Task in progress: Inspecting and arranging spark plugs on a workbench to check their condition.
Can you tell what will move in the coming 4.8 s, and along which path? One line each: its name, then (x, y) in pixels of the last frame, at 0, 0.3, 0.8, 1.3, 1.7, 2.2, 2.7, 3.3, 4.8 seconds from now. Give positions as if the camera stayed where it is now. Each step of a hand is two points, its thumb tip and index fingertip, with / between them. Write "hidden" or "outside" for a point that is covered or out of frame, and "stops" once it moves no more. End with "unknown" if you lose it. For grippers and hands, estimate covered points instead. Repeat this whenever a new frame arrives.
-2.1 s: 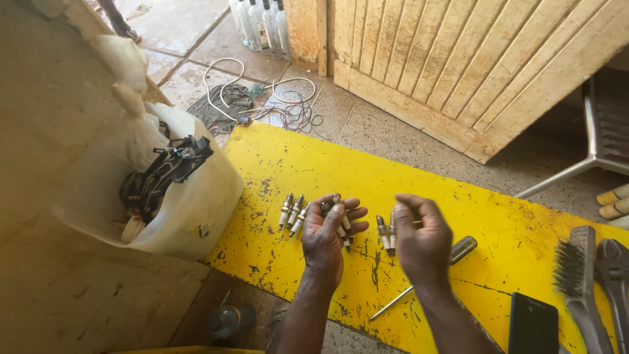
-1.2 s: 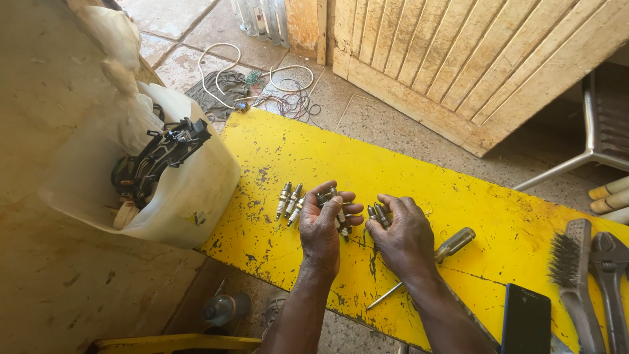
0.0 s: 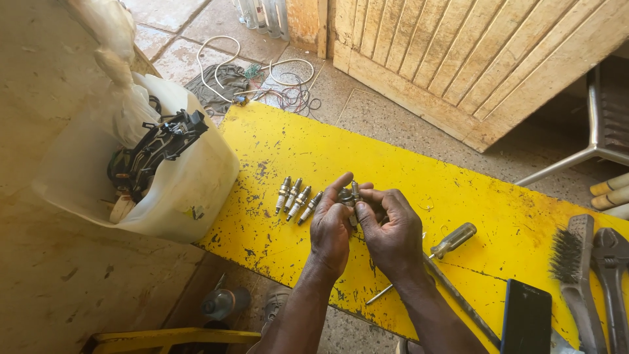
spark plug with white insulator: (355, 191) (359, 193) (361, 191) (347, 196) (342, 199) (350, 199) (348, 194) (354, 191) (347, 197)
spark plug with dark tip: (346, 199) (348, 200) (348, 194) (334, 195) (332, 205) (341, 206) (339, 202) (329, 210) (340, 213)
spark plug with white insulator: hidden hidden hidden (388, 218) (376, 208) hidden hidden hidden (375, 217)
left hand: (351, 212)/(352, 174) (347, 219)/(347, 181) (361, 207)/(351, 174) (345, 201)/(335, 172) (334, 196)/(331, 173) (320, 184)/(341, 175) (295, 186)/(338, 173) (289, 188)/(343, 171) (335, 201)/(340, 168)
right hand: (359, 203)/(360, 193) (364, 207)/(368, 186) (373, 199)/(370, 190) (384, 204)/(402, 195) (373, 204)/(384, 192) (385, 193)/(382, 183) (346, 219)/(347, 211) (332, 225)/(334, 215) (370, 225)/(366, 211)

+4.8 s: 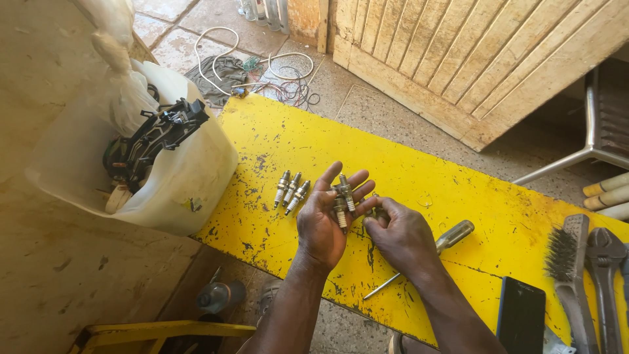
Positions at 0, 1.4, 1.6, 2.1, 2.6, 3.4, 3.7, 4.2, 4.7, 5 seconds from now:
spark plug with white insulator: (347, 193) (301, 182) (296, 181) (316, 184) (373, 199) (358, 192) (355, 191) (357, 188) (367, 189) (372, 191)
spark plug with dark tip: (339, 208) (297, 197) (293, 196) (317, 202) (369, 213) (351, 199) (351, 199) (353, 210) (361, 217) (365, 217)
spark plug with white insulator: (374, 213) (361, 208) (361, 208) (361, 208) hidden hidden hidden hidden hidden hidden
left hand: (335, 197)/(340, 163) (249, 173)/(293, 155) (238, 176)/(287, 155) (324, 193)/(316, 161) (353, 189)/(368, 174) (317, 184)/(357, 169) (325, 182)/(358, 169) (326, 181)/(357, 168) (363, 199)/(359, 172) (367, 210)/(365, 175)
right hand: (369, 221)/(365, 207) (384, 195)/(380, 188) (371, 195)/(367, 189) (368, 192)/(364, 186) (384, 193)/(379, 186) (351, 207)/(360, 185) (350, 208)/(358, 187) (356, 205)/(359, 188) (378, 196)/(373, 183) (377, 196)/(376, 184)

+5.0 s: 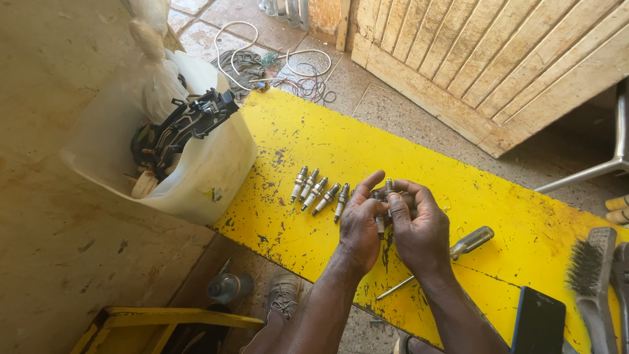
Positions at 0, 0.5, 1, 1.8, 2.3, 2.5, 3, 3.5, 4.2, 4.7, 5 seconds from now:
spark plug with white insulator: (389, 190) (382, 189) (376, 192) (383, 193) (382, 197) (381, 200) (378, 207) (377, 205) (384, 206) (384, 204) (385, 210)
spark plug with dark tip: (379, 216) (376, 216) (372, 218) (376, 217) (378, 216) (379, 215) (387, 209) (393, 207) (397, 207) hidden hidden
left hand: (383, 209)/(382, 174) (376, 203)/(378, 169) (365, 183)/(376, 167) (372, 191)/(382, 175) (377, 183)/(386, 171) (377, 184)/(385, 172) (381, 184)/(387, 170) (377, 185)/(387, 170) (386, 209)/(391, 179) (395, 201)/(391, 182) (395, 197)/(390, 185)
right hand: (394, 195)/(393, 183) (387, 201)/(390, 181) (371, 205)/(382, 184) (375, 200)/(391, 182) (373, 205)/(385, 179) (381, 203)/(386, 179) (394, 205)/(388, 181) (403, 195)/(388, 180) (413, 183)/(386, 186) (405, 189)/(386, 201) (401, 189)/(385, 203)

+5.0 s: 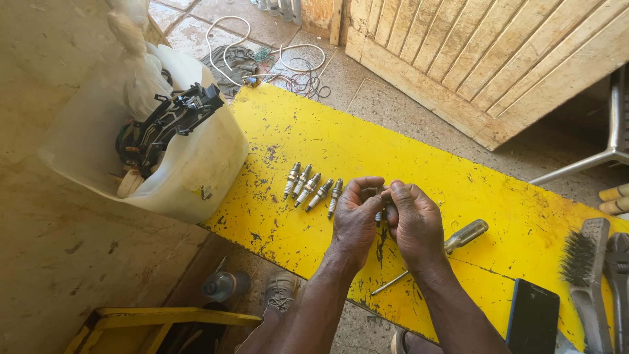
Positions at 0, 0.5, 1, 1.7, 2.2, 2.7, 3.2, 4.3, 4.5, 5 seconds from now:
spark plug with white insulator: (379, 205) (379, 203) (379, 200) (363, 192) (380, 208) (375, 210) hidden hidden hidden hidden
spark plug with dark tip: hidden hidden hidden (404, 192) (403, 206) hidden hidden hidden hidden (396, 212)
left hand: (390, 192)/(384, 180) (391, 193)/(385, 176) (389, 196)/(385, 179) (374, 192)/(372, 179) (377, 191)/(377, 177) (376, 187)/(380, 181) (375, 186)/(380, 182) (378, 187)/(389, 183) (382, 187)/(391, 187) (370, 185)/(384, 179)
right hand: (396, 184)/(380, 198) (396, 183)/(382, 198) (400, 181)/(383, 197) (392, 198)/(383, 185) (404, 188)/(388, 182) (398, 186)/(376, 189) (394, 187)/(376, 195) (399, 189)/(382, 203) (400, 183)/(385, 209) (399, 183)/(379, 199)

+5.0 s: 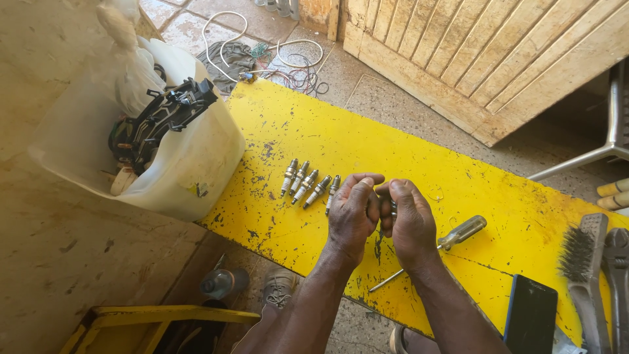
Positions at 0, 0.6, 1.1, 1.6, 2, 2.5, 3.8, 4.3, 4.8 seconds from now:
spark plug with dark tip: (394, 208) (395, 200) (396, 192) (412, 183) (423, 173) (401, 182) (373, 181) (377, 189) (383, 189)
left hand: (368, 182)/(382, 176) (374, 187)/(387, 179) (367, 199)/(373, 168) (368, 203)/(364, 159) (370, 188)/(345, 150) (383, 194)/(375, 164) (366, 188)/(369, 169) (351, 170)/(375, 155) (355, 173)/(379, 158)
right hand: (397, 180)/(377, 196) (398, 180)/(377, 197) (390, 199)/(376, 182) (399, 196)/(415, 158) (411, 180)/(432, 153) (397, 184)/(406, 160) (377, 188)/(377, 173) (364, 196)/(376, 171) (373, 192)/(372, 177)

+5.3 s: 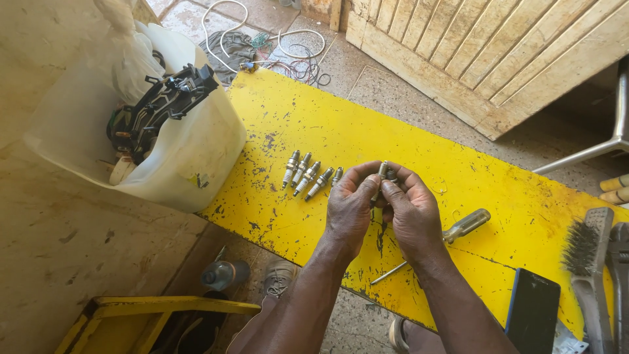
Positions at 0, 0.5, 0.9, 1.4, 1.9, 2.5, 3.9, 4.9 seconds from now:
spark plug with white insulator: (381, 174) (381, 179) (384, 178) (395, 190) (389, 188) (382, 184) (378, 182) (384, 199)
spark plug with dark tip: (391, 179) (393, 191) (395, 186) (410, 180) (404, 180) (390, 200) (398, 198) (401, 201)
spark plug with white insulator: (291, 167) (291, 167) (291, 167) (291, 167) (289, 164) (377, 164) (358, 192) hidden
left hand: (377, 179)/(382, 163) (372, 195)/(379, 167) (380, 194)/(389, 163) (292, 178)/(291, 154) (280, 175)/(283, 160) (358, 173)/(369, 156) (368, 187)/(372, 170) (338, 187)/(345, 182)
right hand: (386, 182)/(380, 167) (395, 191)/(386, 168) (389, 185)/(389, 162) (399, 178)/(401, 164) (390, 180)/(392, 165) (400, 175)/(387, 162) (387, 192)/(387, 165) (396, 186)/(392, 165)

